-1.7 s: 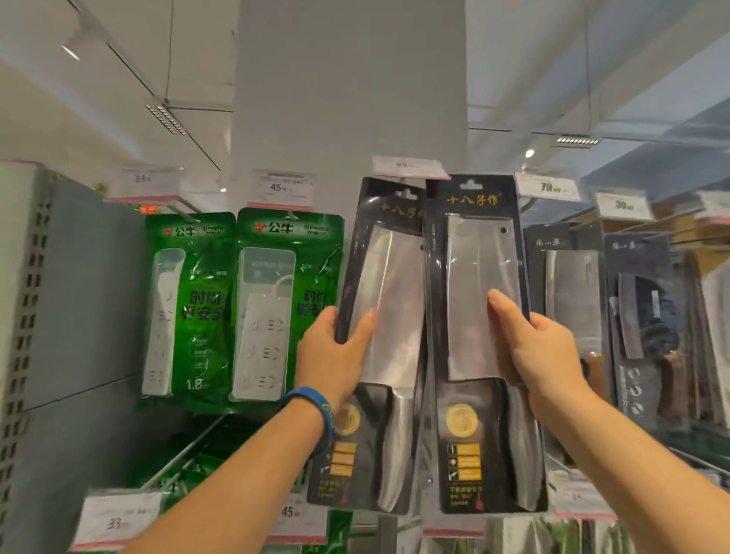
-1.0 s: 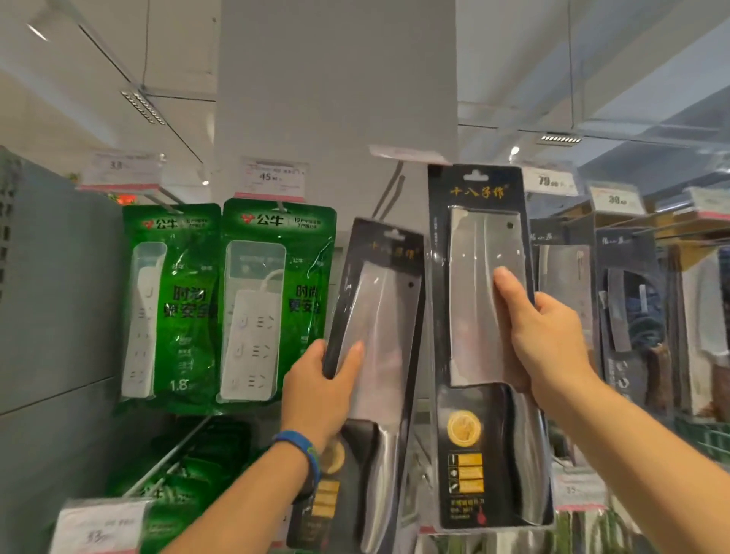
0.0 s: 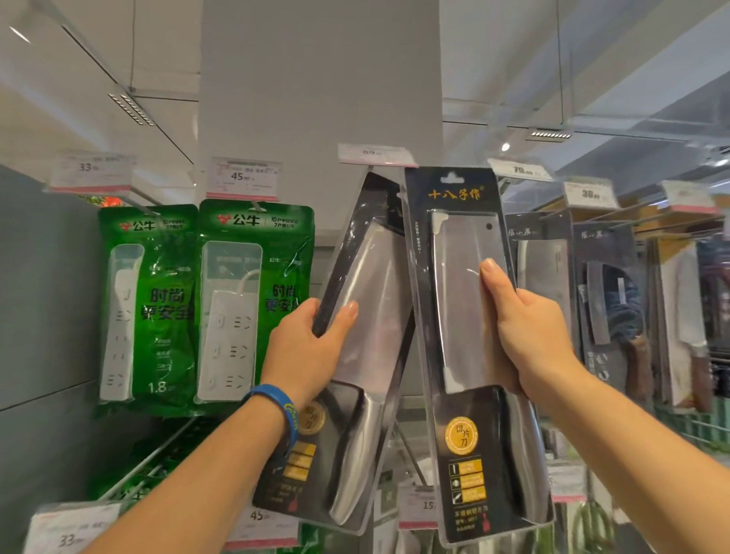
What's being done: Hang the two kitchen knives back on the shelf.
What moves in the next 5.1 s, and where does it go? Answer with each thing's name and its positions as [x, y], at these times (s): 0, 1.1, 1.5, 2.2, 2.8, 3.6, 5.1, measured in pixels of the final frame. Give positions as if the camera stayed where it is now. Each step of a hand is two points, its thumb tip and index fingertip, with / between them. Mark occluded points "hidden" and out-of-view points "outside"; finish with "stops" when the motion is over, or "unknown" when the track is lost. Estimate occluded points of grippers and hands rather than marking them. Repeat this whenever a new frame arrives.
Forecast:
cleaver in black blister pack: [348, 352] [301, 351] [304, 399] [317, 356] [354, 349] [313, 330] [313, 330]
cleaver in black blister pack: [473, 348] [456, 370] [458, 373] [448, 369] [436, 371] [413, 361] [383, 347]
left hand: [352, 307]/[338, 330] [289, 286]/[281, 320] [297, 334]/[289, 359] [319, 292]/[314, 317] [341, 299]/[326, 307] [365, 152]/[371, 136] [364, 152]/[363, 150]
right hand: [490, 264]/[487, 319] [465, 275]/[461, 328] [468, 276]/[466, 333] [458, 272]/[456, 322] [441, 273]/[451, 329] [417, 269]/[432, 319] [398, 258]/[419, 304]

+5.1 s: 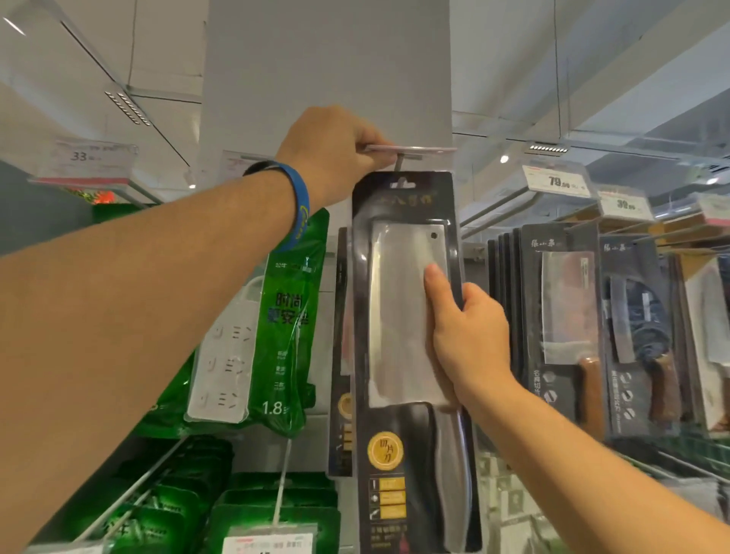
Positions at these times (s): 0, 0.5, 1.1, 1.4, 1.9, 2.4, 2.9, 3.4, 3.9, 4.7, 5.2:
cleaver in black blister pack: [413, 366] [420, 373] [427, 372] [425, 372] [437, 373] [430, 373] [426, 403] [422, 368] [419, 351] [398, 367] [371, 343]
hinged plastic price tag holder: [411, 150] [412, 150] [414, 152] [414, 153] [411, 154] [412, 157] [411, 156] [411, 157] [410, 158] [410, 156] [422, 161]
left hand: [396, 148]/[393, 147] [398, 148]/[393, 145] [399, 146]/[394, 143] [401, 151]/[396, 147] [395, 150]/[392, 148] [394, 155]/[393, 148] [398, 153]/[395, 148] [394, 157]/[392, 145] [397, 155]/[394, 146] [393, 156]/[391, 146] [398, 191]/[395, 147]
right hand: [431, 266]/[452, 319] [437, 270]/[452, 321] [445, 270]/[460, 321] [423, 272]/[442, 320] [462, 274]/[461, 331] [438, 264]/[451, 317] [424, 295]/[439, 342] [438, 268]/[457, 321] [430, 260]/[444, 312] [408, 274]/[413, 317] [389, 287]/[397, 310]

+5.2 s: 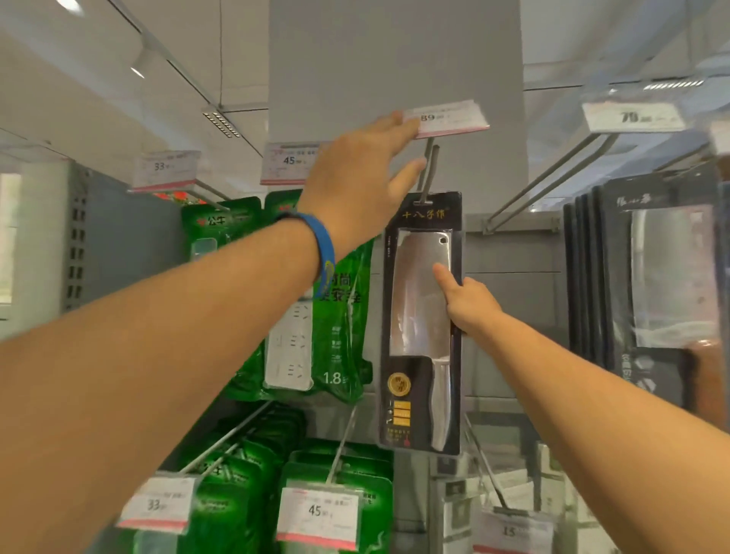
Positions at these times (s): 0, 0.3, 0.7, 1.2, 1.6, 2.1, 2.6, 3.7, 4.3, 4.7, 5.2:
left hand: [422, 156]/[419, 110] [375, 314]/[379, 296] unknown
right hand: [438, 263]/[452, 288] [433, 325]/[435, 340] outside unknown

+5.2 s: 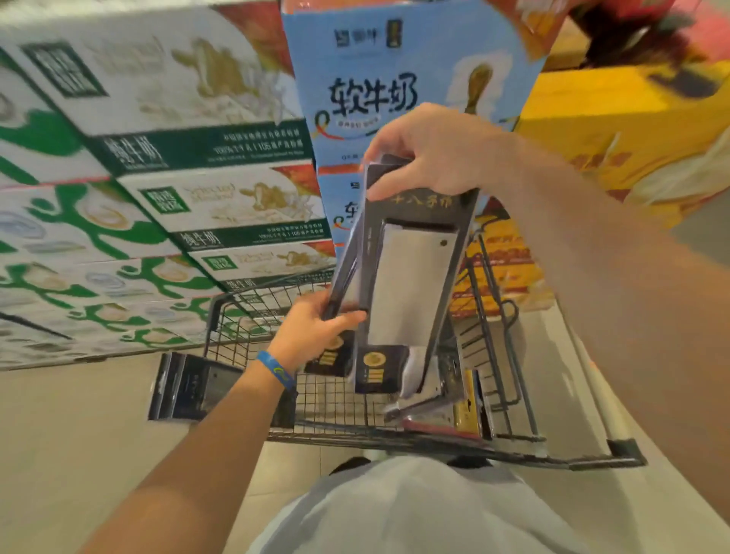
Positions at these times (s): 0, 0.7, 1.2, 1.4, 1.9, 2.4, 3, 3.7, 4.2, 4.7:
cleaver in black blister pack: [346, 286] [390, 269] [419, 302] [524, 292] outside hidden hidden hidden hidden hidden
cleaver in black blister pack: [408, 280] [348, 289] [495, 305] [656, 319] hidden hidden hidden hidden hidden hidden
left hand: [364, 314]/[360, 305] [365, 305]/[361, 299] [449, 288]/[443, 302] [579, 286]/[538, 318] outside unknown
right hand: [363, 190]/[370, 174] [359, 299]/[397, 266] [500, 328]/[503, 313] [667, 346]/[657, 336] unknown

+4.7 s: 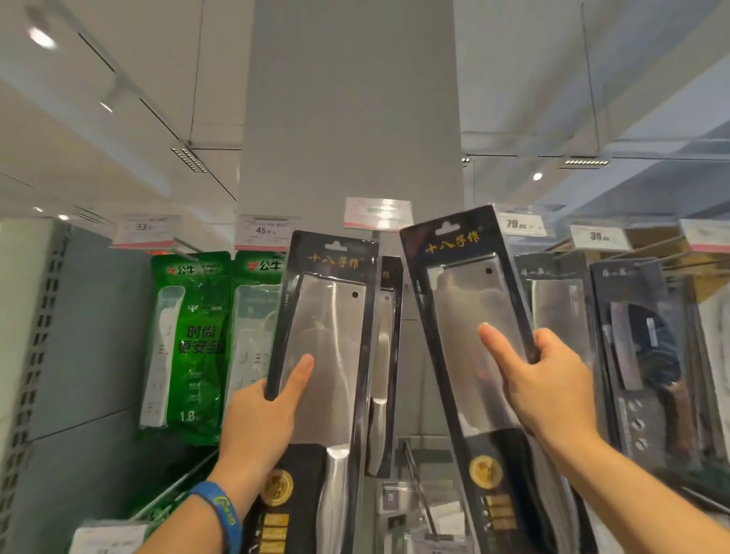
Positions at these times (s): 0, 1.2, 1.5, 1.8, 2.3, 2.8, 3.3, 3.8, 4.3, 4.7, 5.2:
cleaver in black blister pack: [319, 402] [331, 378] [328, 382] [329, 383] [331, 393] [330, 390] [330, 382] [348, 382] [362, 384] [345, 377] [345, 377]
cleaver in black blister pack: [490, 383] [467, 323] [468, 327] [466, 329] [464, 338] [461, 341] [456, 346] [463, 351] [457, 365] [449, 383] [412, 412]
hinged plastic price tag holder: [379, 214] [377, 185] [376, 185] [377, 186] [377, 188] [376, 190] [377, 189] [379, 195] [379, 212] [379, 212] [383, 200]
left hand: [304, 358]/[299, 405] [336, 338]/[311, 384] [343, 342]/[318, 384] [335, 335]/[317, 381] [347, 341]/[313, 388] [337, 336]/[310, 384] [341, 335]/[326, 380] [351, 338]/[336, 372] [360, 340]/[343, 375] [363, 247]/[343, 197] [366, 196]/[361, 201]
right hand: [487, 326]/[533, 372] [464, 271]/[502, 312] [466, 272]/[508, 315] [463, 275]/[506, 316] [459, 282]/[502, 322] [453, 286]/[494, 324] [450, 288]/[494, 314] [460, 294]/[500, 332] [454, 305]/[486, 326] [448, 320]/[480, 362] [409, 342]/[447, 382]

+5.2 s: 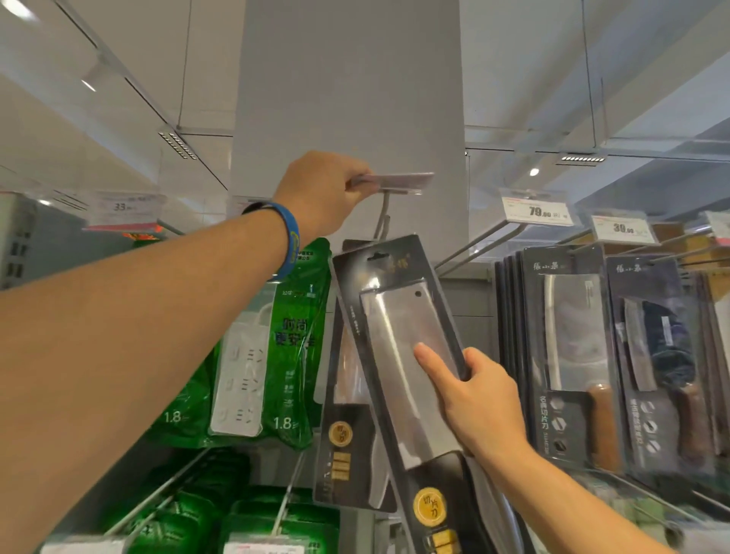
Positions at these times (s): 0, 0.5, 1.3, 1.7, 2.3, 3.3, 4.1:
cleaver in black blister pack: [424, 417] [397, 424] [438, 430] [409, 396] [416, 433] [417, 398] [384, 387]
hinged plastic price tag holder: [394, 180] [391, 184] [393, 185] [389, 186] [390, 184] [392, 186] [397, 197]
left hand: [376, 175]/[368, 182] [377, 178]/[365, 190] [377, 178]/[366, 187] [378, 181]/[368, 185] [380, 179]/[369, 184] [379, 181]/[369, 188] [374, 218]/[378, 177]
right hand: [422, 340]/[461, 383] [397, 348]/[437, 391] [441, 356]/[465, 399] [410, 314]/[433, 364] [419, 359]/[441, 405] [416, 321]/[434, 365] [389, 324]/[416, 341]

